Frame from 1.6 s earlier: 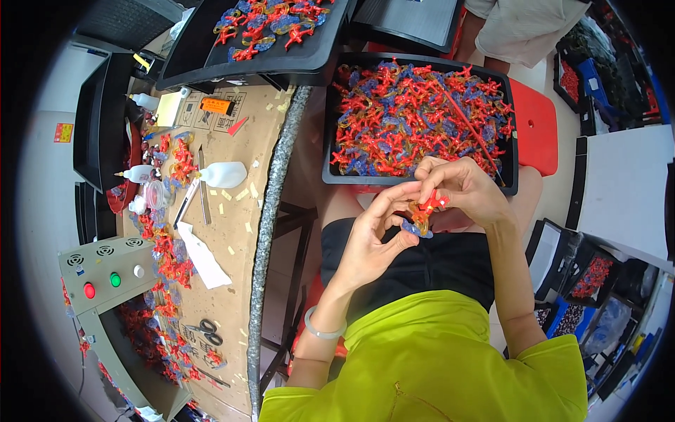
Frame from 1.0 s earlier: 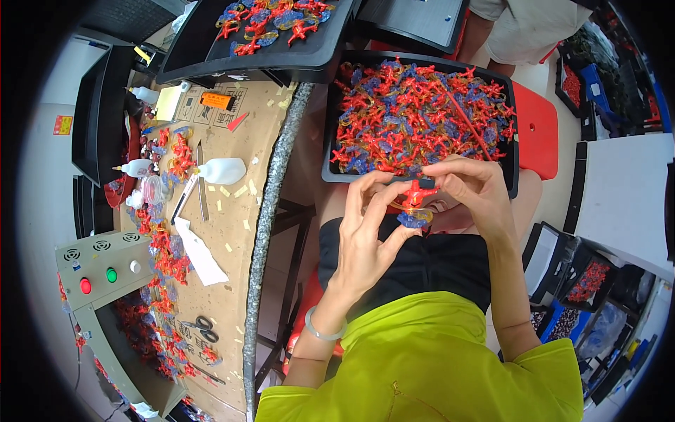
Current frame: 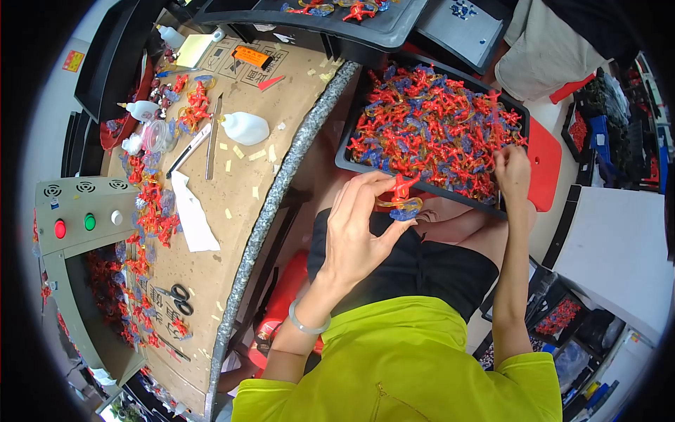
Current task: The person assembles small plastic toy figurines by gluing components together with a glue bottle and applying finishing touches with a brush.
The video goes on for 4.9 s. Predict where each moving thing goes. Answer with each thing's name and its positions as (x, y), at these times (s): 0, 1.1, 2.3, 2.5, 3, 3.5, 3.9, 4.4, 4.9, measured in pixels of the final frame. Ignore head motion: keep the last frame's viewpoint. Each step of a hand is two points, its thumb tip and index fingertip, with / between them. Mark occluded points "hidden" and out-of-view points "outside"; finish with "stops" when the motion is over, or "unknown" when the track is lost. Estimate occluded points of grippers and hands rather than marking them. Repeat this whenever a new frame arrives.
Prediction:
red, yellow and blue toy figurine: (402, 198) (415, 194) (436, 213) (423, 209) (418, 209) (417, 210) (422, 208) (409, 192) (417, 191)
red-handled paintbrush: (497, 146) (536, 211) (456, 200) (496, 186) (545, 230) (549, 239) (486, 127) (474, 144) (474, 144)
left hand: (407, 220)/(390, 185) (413, 209)/(405, 183) (437, 236)/(437, 184) (428, 226)/(426, 181) (434, 229)/(421, 178) (430, 228)/(420, 180) (436, 244)/(428, 178) (426, 218)/(413, 162) (422, 199)/(421, 164)
right hand: (500, 151)/(507, 155) (497, 205)/(520, 198) (449, 186)/(423, 174) (476, 173)/(464, 160) (491, 225)/(491, 215) (482, 235)/(492, 224) (490, 163)/(495, 166) (493, 220)/(488, 225) (514, 395)/(498, 392)

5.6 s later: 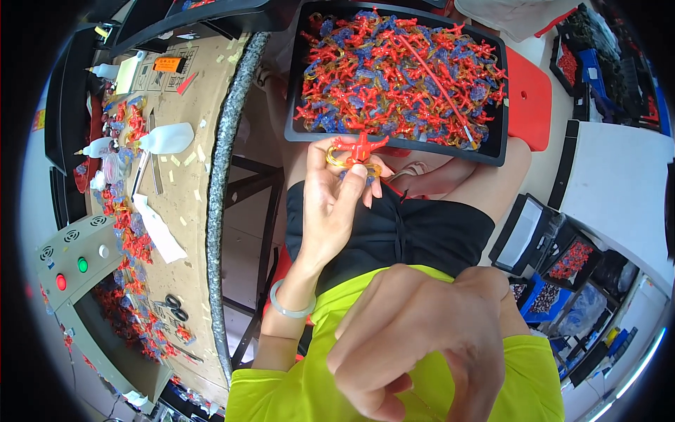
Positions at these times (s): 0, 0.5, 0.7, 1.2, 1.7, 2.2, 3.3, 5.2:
red, yellow and blue toy figurine: (356, 157) (367, 163) (369, 162) (388, 170) (402, 175) (406, 169) hidden hidden
red-handled paintbrush: (439, 87) (439, 87) (439, 87) (439, 87) (439, 87) (439, 87) (425, 78) (393, 306)
left hand: (361, 163)/(357, 138) (373, 180)/(360, 169) (373, 178)/(363, 166) (390, 182)/(379, 163) (390, 190)/(384, 145) (402, 190)/(386, 141) (367, 61)/(371, 37) (383, 42)/(378, 46)
right hand: (473, 389)/(461, 342) (387, 148)/(382, 142) (389, 154)/(384, 146) (404, 155)/(403, 149) (413, 167)/(410, 159) (417, 159)/(413, 146) (436, 98)/(444, 99) (416, 247)/(407, 235)

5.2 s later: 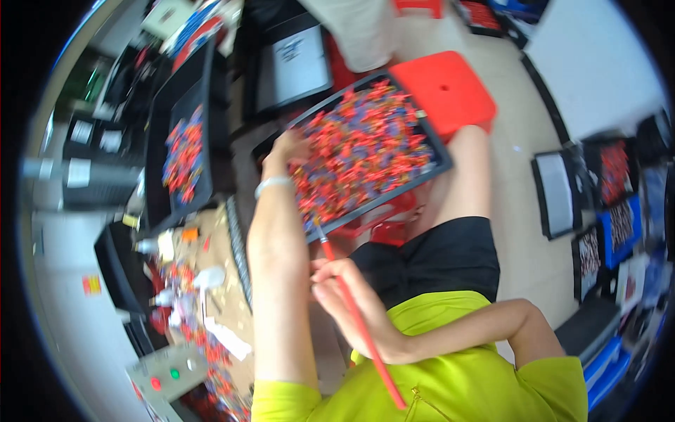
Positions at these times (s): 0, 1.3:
red-handled paintbrush: (355, 314) (392, 195)
left hand: (332, 140)/(331, 145) (350, 213)/(357, 203)
right hand: (335, 269)/(332, 265) (381, 203)/(378, 190)

